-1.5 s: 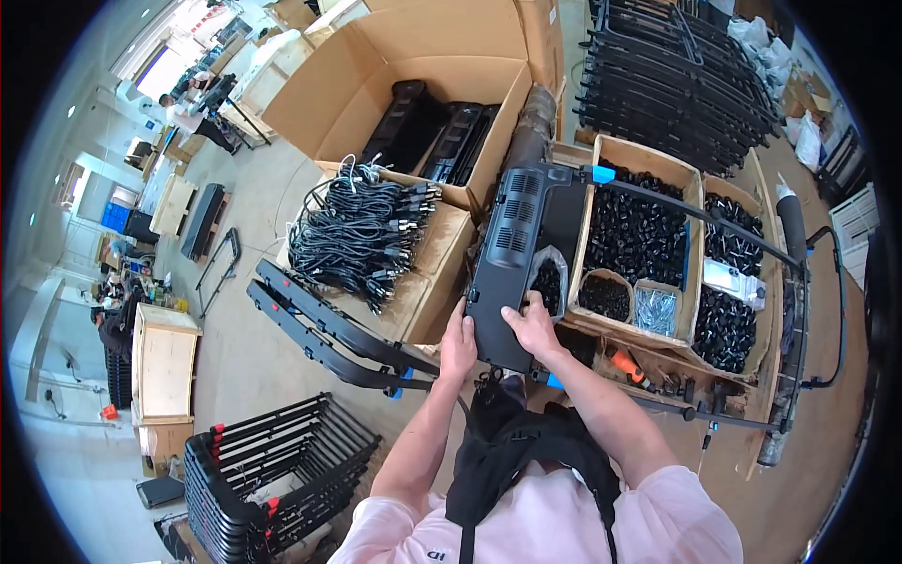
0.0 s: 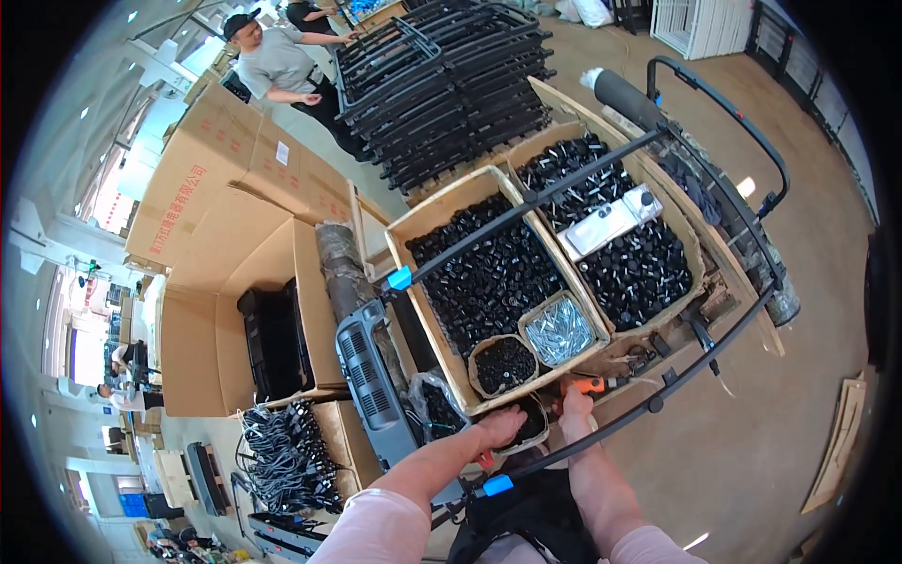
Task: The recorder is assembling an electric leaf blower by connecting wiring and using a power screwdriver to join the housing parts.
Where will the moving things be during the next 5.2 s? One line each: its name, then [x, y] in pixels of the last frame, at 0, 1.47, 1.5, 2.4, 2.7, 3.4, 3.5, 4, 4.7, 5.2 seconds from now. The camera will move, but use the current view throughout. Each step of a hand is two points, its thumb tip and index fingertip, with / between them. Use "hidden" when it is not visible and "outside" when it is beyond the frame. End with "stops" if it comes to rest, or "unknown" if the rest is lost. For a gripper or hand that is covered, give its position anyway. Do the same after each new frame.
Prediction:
orange power screwdriver: [586, 385] [619, 407] [610, 405] [462, 392] [445, 381] [398, 364] [396, 365] [401, 376] [415, 378] [522, 447]
handful of small black screws: hidden [487, 431] [486, 435] [417, 438] [411, 434] hidden hidden hidden [453, 471] [463, 482]
left hand: [516, 432]/[519, 422] [480, 414]/[493, 401] [478, 421]/[491, 408] [396, 423]/[405, 417] [388, 419]/[399, 410] [386, 424]/[382, 418] [394, 423]/[386, 417] [387, 425]/[385, 420] [437, 456]/[449, 449] [445, 460]/[457, 462]
right hand: [571, 380]/[569, 386] [581, 460]/[590, 415] [574, 459]/[582, 413] [398, 453]/[385, 419] [381, 441]/[367, 406] [348, 418]/[334, 391] [347, 419]/[334, 392] [357, 424]/[345, 408] [360, 441]/[343, 410] [461, 501]/[444, 468]

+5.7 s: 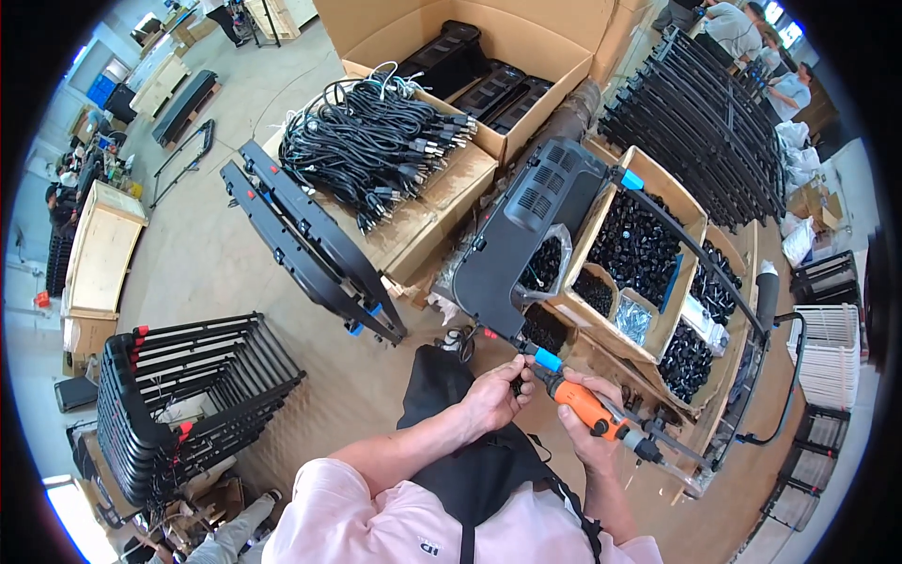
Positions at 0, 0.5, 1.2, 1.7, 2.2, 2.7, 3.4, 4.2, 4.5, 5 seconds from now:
orange power screwdriver: [591, 410] [572, 370] [550, 357] [551, 353] [555, 369] [538, 370] [508, 335] [534, 320] [534, 305] [512, 264]
handful of small black screws: [517, 384] [490, 384] [485, 372] [481, 362] [485, 356] [488, 355] [481, 347] [477, 328] [480, 314] [490, 322]
left hand: [518, 356]/[533, 362] [488, 358]/[503, 365] [452, 303]/[460, 297] [483, 339]/[494, 342] [486, 328]/[496, 337] [486, 328]/[498, 333] [475, 325]/[486, 331] [473, 297]/[486, 305] [477, 284]/[489, 291] [486, 296]/[506, 300]
right hand: [563, 411]/[587, 381] [545, 371]/[558, 342] [524, 363]/[531, 335] [527, 362]/[533, 334] [525, 373]/[541, 338] [511, 370]/[522, 337] [485, 343]/[487, 317] [503, 329]/[513, 289] [505, 314]/[516, 276] [487, 274]/[501, 240]

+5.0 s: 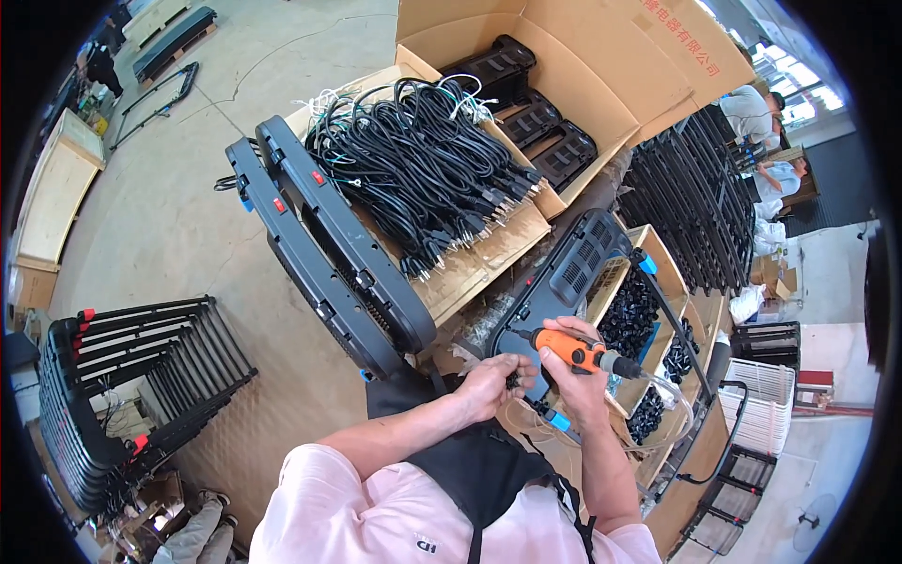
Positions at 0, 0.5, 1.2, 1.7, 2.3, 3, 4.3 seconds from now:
orange power screwdriver: [572, 350] [558, 344] [635, 357] [697, 299] [677, 246] [687, 247] [658, 216]
handful of small black screws: [513, 378] [526, 363] [544, 341] [614, 318] [611, 309] [614, 289] [615, 280]
left hand: [513, 352]/[530, 359] [515, 361]/[520, 369] [547, 312]/[557, 321] [612, 297]/[623, 304] [616, 289]/[622, 296] [616, 266]/[621, 275] [617, 257]/[621, 259]
right hand: [546, 353]/[564, 323] [529, 348]/[538, 327] [610, 361]/[631, 329] [680, 295]/[690, 275] [664, 246]/[668, 232] [671, 247]/[676, 229] [642, 219]/[646, 206]

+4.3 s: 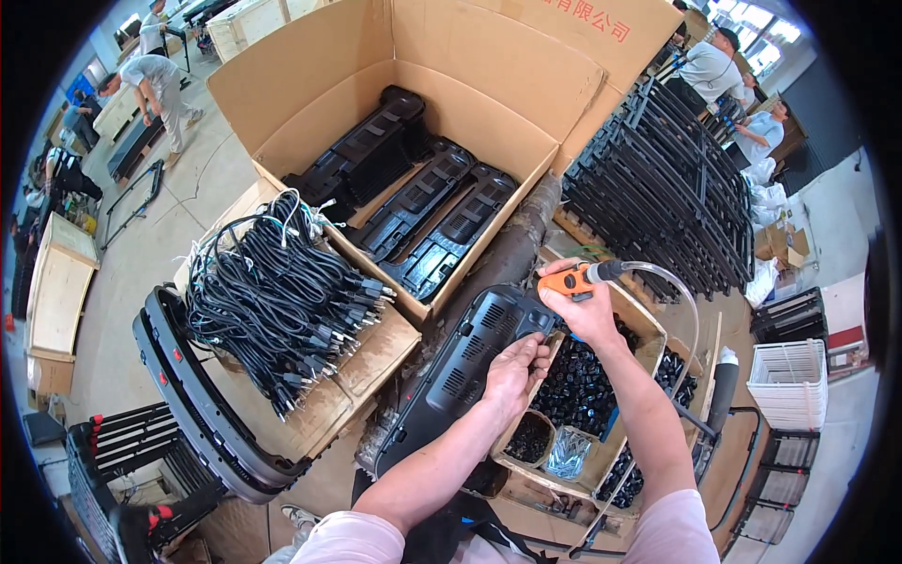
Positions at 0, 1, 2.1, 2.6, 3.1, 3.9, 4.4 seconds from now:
orange power screwdriver: [569, 281] [582, 309] [517, 282] [614, 372] outside [509, 482] [543, 508]
handful of small black screws: [533, 367] [505, 338] [512, 441] [459, 466] hidden hidden hidden
left hand: [532, 340]/[541, 338] [494, 312]/[507, 311] [509, 419]/[523, 422] [455, 444]/[472, 448] [496, 480]/[497, 473] [493, 507]/[463, 492] [496, 507]/[480, 493]
right hand: [545, 293]/[550, 273] [552, 325]/[560, 284] [486, 307]/[489, 283] [593, 404]/[613, 362] outside [519, 484]/[514, 480] [502, 555]/[496, 549]

